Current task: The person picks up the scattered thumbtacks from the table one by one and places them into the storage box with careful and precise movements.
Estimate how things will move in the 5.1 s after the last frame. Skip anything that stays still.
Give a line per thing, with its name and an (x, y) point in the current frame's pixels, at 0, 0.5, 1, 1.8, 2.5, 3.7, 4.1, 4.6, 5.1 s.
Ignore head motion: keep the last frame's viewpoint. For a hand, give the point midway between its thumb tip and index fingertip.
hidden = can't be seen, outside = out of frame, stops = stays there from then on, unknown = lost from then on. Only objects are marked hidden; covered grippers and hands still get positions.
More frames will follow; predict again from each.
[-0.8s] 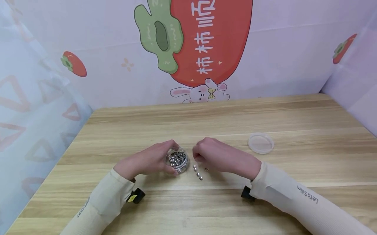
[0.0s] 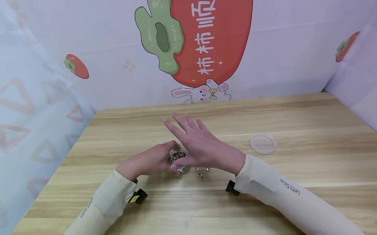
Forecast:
right hand: (164, 146) (188, 151) (205, 170) (197, 159) (168, 154) (198, 177) (202, 180) (190, 166) (170, 155)

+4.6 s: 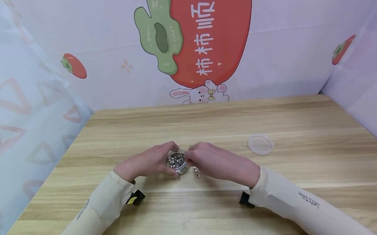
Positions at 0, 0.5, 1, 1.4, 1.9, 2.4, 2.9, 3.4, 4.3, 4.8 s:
right hand: (189, 167) (169, 156) (176, 159) (189, 171) (200, 179) (191, 163) (166, 153) (167, 150) (192, 167) (194, 161)

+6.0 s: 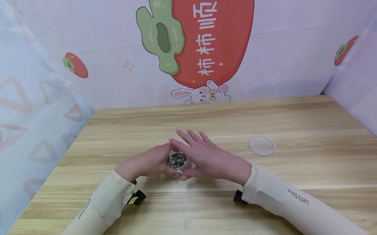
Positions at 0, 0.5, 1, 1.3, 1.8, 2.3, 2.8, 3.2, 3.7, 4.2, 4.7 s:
small clear round storage box of thumbtacks: (179, 163) (179, 163) (179, 163) (179, 163) (179, 163) (179, 163) (179, 163) (179, 162) (204, 157) (221, 155) (218, 154)
round translucent plastic lid: (262, 145) (262, 145) (262, 145) (262, 145) (262, 145) (262, 145) (262, 145) (263, 144) (262, 146) (246, 147) (228, 148)
left hand: (177, 162) (177, 164) (177, 164) (177, 165) (178, 163) (177, 162) (177, 164) (178, 164) (203, 158) (221, 155) (220, 156)
right hand: (173, 161) (198, 171) (200, 168) (183, 160) (170, 156) (171, 158) (237, 146) (252, 143) (258, 145) (242, 146) (223, 149)

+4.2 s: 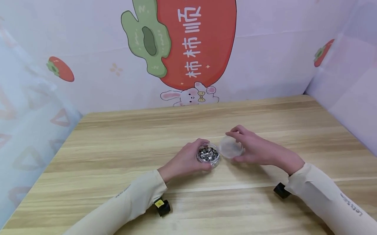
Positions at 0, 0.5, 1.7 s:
round translucent plastic lid: (232, 147) (214, 148) (207, 152)
right hand: (228, 146) (209, 149) (198, 157)

